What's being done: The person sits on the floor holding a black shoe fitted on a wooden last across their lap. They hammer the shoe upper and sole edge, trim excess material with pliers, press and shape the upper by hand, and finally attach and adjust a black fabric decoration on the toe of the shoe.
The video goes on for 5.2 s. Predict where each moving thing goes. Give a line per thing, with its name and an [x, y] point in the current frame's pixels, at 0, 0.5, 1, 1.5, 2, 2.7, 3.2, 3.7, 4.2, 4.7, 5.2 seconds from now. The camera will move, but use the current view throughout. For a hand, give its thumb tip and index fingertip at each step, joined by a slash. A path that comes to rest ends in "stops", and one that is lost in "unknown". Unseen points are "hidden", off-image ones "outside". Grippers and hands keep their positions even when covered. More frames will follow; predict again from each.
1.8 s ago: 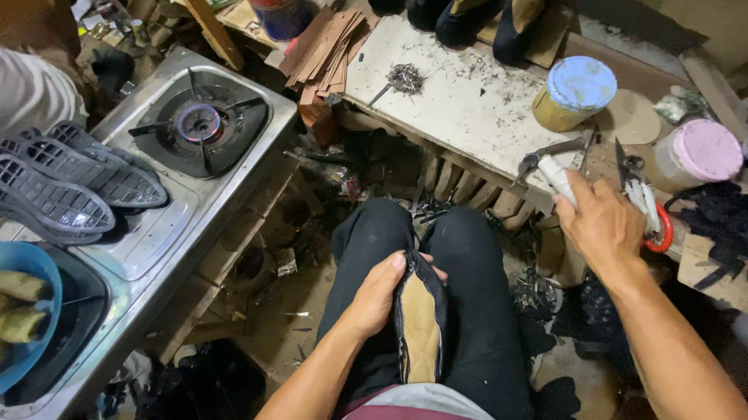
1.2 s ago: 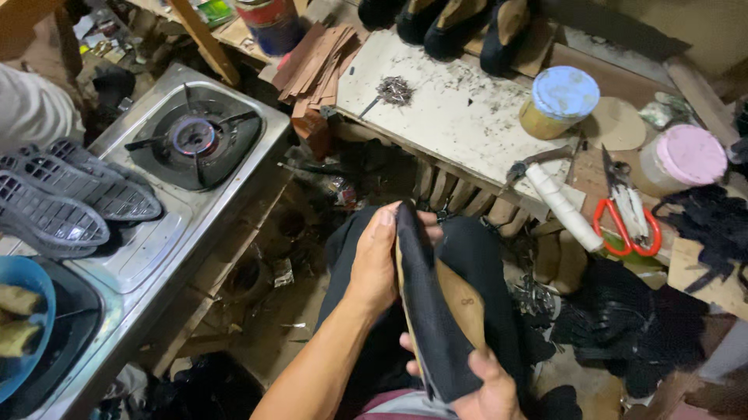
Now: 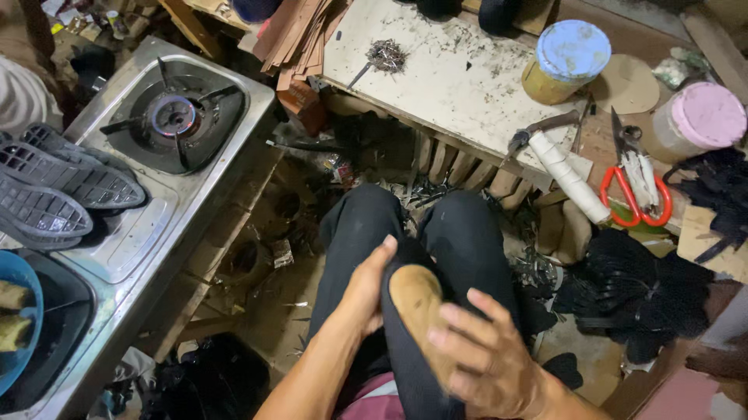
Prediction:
black shoe on wooden last: [421, 321] [435, 313] [443, 316] [444, 315] [440, 318] [455, 319] [446, 325] [448, 323] [436, 314] [458, 328] [463, 330]
pliers with white-wrapped handles: [636, 165] [636, 165] [636, 165] [636, 165] [636, 165] [636, 165] [636, 165] [636, 152] [696, 116] [506, 342] [517, 341]
left hand: [391, 238]/[424, 255] [441, 347]/[438, 257] [445, 341]/[450, 260] [449, 322]/[452, 259] [449, 313]/[451, 251] [461, 295]/[469, 258] [447, 300]/[452, 267] [455, 309]/[459, 269] [441, 293]/[439, 243] [469, 321]/[469, 265] [473, 324]/[472, 270]
right hand: [455, 405]/[452, 373] [445, 325]/[457, 251] [456, 337]/[454, 273] [456, 317]/[453, 278] [465, 307]/[465, 277] [483, 285]/[487, 274] [572, 199]/[584, 192] [614, 160]/[636, 162] [702, 147]/[723, 102] [522, 376]/[486, 337] [506, 347]/[511, 364]

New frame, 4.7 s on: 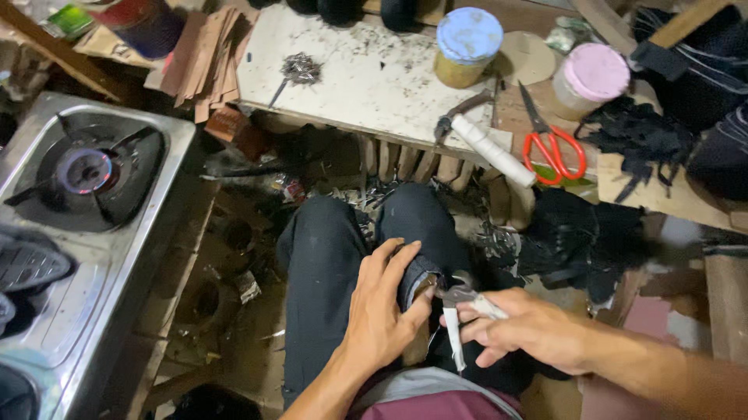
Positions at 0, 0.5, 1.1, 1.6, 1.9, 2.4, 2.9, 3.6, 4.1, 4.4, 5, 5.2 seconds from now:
black shoe on wooden last: [417, 306] [422, 306] [432, 303] [447, 304] [433, 294] [441, 333] [448, 390] [420, 265] [374, 232] [377, 233] [377, 227] [379, 225]
pliers with white-wrapped handles: [465, 307] [473, 303] [475, 321] [494, 305] [470, 302] [525, 361] outside [481, 280] [396, 271] [395, 279] [394, 267] [399, 265]
left hand: [426, 296]/[415, 243] [431, 298]/[417, 248] [436, 297]/[424, 248] [449, 311]/[444, 252] [437, 299]/[427, 243] [433, 349]/[444, 299] [436, 415]/[444, 372] [401, 312]/[387, 260] [344, 266]/[346, 232] [360, 284]/[363, 249] [365, 261]/[372, 230] [370, 258]/[374, 230]
right hand: [487, 334]/[450, 308] [466, 311]/[475, 326] [489, 340]/[471, 323] [499, 325]/[487, 324] [463, 313]/[445, 290] [515, 374]/[512, 352] outside/[538, 413] [485, 289]/[471, 285] [401, 282]/[387, 274] [407, 296]/[393, 263] [412, 278]/[398, 246] [415, 276]/[403, 247]

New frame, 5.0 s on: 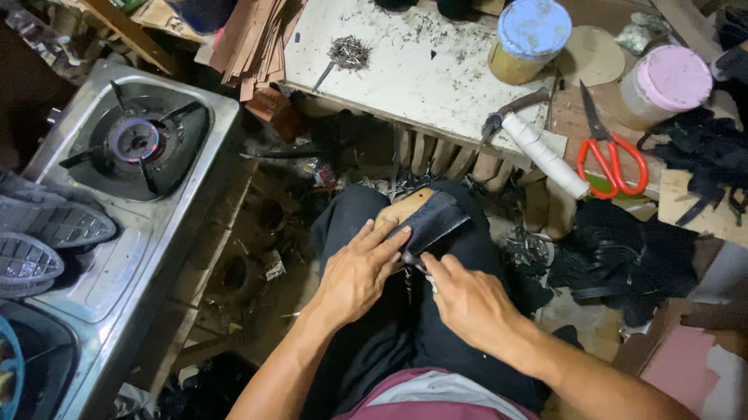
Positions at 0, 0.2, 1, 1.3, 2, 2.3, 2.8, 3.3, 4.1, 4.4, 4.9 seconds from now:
black shoe on wooden last: [411, 229] [413, 227] [420, 225] [418, 226] [421, 228] [421, 225] [411, 232] [412, 226] [413, 227] [428, 220] [415, 225]
pliers with white-wrapped handles: [425, 273] [431, 273] [443, 270] [452, 259] [472, 251] [448, 247] [465, 260] [421, 267] [427, 298] [445, 312] [428, 294]
left hand: [395, 262]/[406, 232] [400, 260]/[407, 232] [407, 261]/[420, 226] [411, 254]/[421, 224] [414, 234]/[420, 201] [413, 237]/[416, 201] [383, 264]/[382, 218] [379, 270]/[383, 216] [420, 232]/[420, 182] [435, 196]/[435, 140] [379, 274]/[382, 236]
right hand: [442, 286]/[430, 250] [446, 284]/[435, 252] [460, 289]/[442, 247] [465, 276]/[454, 238] [470, 262]/[466, 239] [447, 259]/[462, 260] [452, 262]/[457, 250] [419, 275]/[430, 270] [424, 307]/[442, 311] [441, 324]/[455, 339] [431, 305]/[422, 296]

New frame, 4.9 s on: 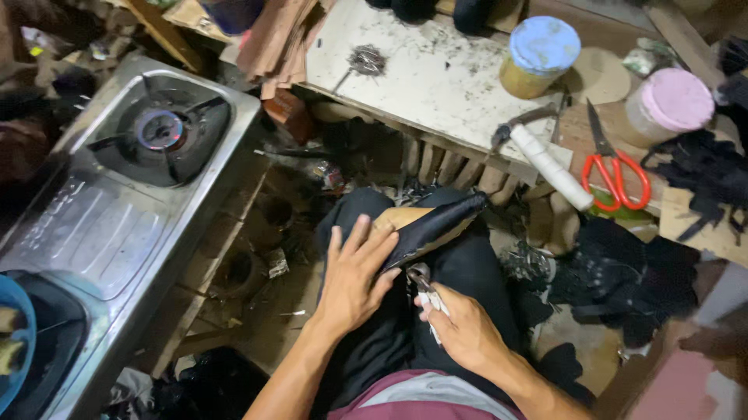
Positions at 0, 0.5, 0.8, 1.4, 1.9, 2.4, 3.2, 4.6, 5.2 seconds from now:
black shoe on wooden last: [421, 230] [422, 231] [423, 232] [426, 227] [430, 224] [433, 220] [437, 222] [415, 227] [418, 227]
pliers with white-wrapped handles: [429, 299] [425, 288] [425, 283] [449, 271] [451, 263] [453, 262] [474, 262] [418, 281] [419, 271]
left hand: [383, 275]/[389, 238] [386, 279]/[399, 242] [393, 274]/[400, 232] [407, 260]/[417, 223] [418, 249]/[424, 211] [416, 246]/[425, 202] [414, 250]/[424, 208] [362, 258]/[367, 229] [366, 255]/[373, 227]
right hand: [431, 310]/[423, 300] [428, 299]/[425, 266] [429, 299]/[430, 269] [453, 287]/[445, 254] [459, 284]/[457, 247] [449, 265]/[459, 256] [465, 263]/[472, 268] [417, 295]/[412, 279] [417, 275]/[430, 281]

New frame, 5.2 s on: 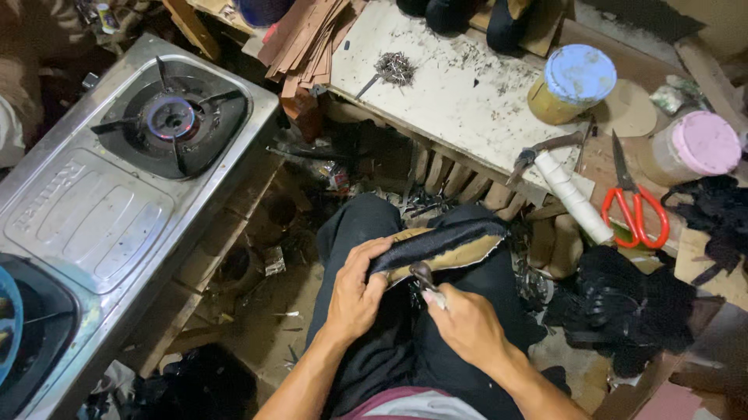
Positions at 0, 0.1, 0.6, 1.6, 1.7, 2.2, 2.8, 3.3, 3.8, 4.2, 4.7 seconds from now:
black shoe on wooden last: [435, 249] [429, 267] [430, 335] [434, 338] [431, 336] [445, 345] [439, 343] [429, 331] [423, 319] [439, 336] [451, 346]
pliers with white-wrapped handles: [431, 293] [456, 300] [470, 347] [447, 354] [446, 354] [476, 341] [465, 336] [494, 265] [458, 153] [480, 332] [499, 334]
left hand: [379, 273]/[388, 244] [370, 267]/[383, 243] [409, 307]/[429, 271] [412, 302]/[433, 286] [410, 290]/[436, 279] [440, 265]/[449, 274] [428, 260]/[440, 280] [429, 294]/[420, 260] [413, 276]/[416, 252] [425, 261]/[440, 277] [448, 274]/[459, 289]
right hand: [429, 298]/[441, 305] [452, 311]/[451, 313] [473, 361]/[467, 366] [450, 363]/[443, 350] [446, 365]/[446, 358] [479, 354]/[484, 360] [457, 339]/[455, 336] [490, 279]/[500, 278] [435, 148]/[444, 151] [477, 346]/[467, 346] [497, 346]/[479, 334]

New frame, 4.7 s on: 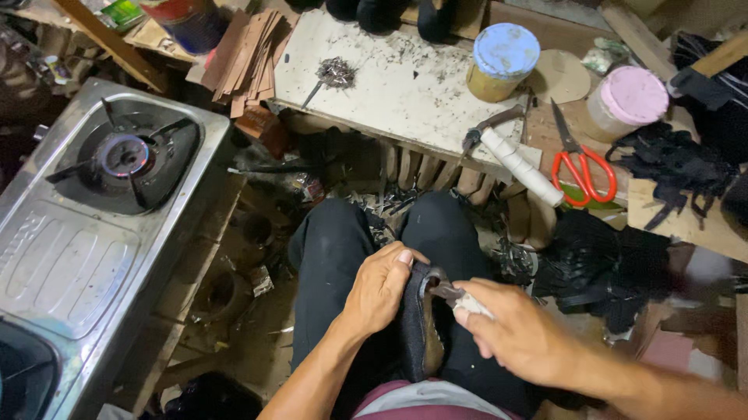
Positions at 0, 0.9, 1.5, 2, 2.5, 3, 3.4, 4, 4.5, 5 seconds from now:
pliers with white-wrapped handles: [464, 302] [454, 304] [505, 329] [449, 293] [440, 287] [450, 286] [451, 301] [439, 300] [445, 297] [442, 304]
left hand: [406, 253]/[422, 267] [398, 261]/[417, 273] [379, 248]/[403, 260] [424, 292]/[410, 232] [416, 273]/[420, 237] [428, 283]/[426, 240] [421, 277]/[423, 248] [416, 277]/[422, 253] [418, 280]/[426, 255] [410, 290]/[422, 265]
right hand: [461, 314]/[447, 307] [452, 316]/[458, 320] [461, 327]/[453, 306] [450, 304]/[445, 303] [446, 309]/[441, 267] [467, 314]/[455, 267] [449, 313]/[441, 286] [442, 316]/[441, 277] [451, 320]/[449, 273] [441, 315]/[448, 312]

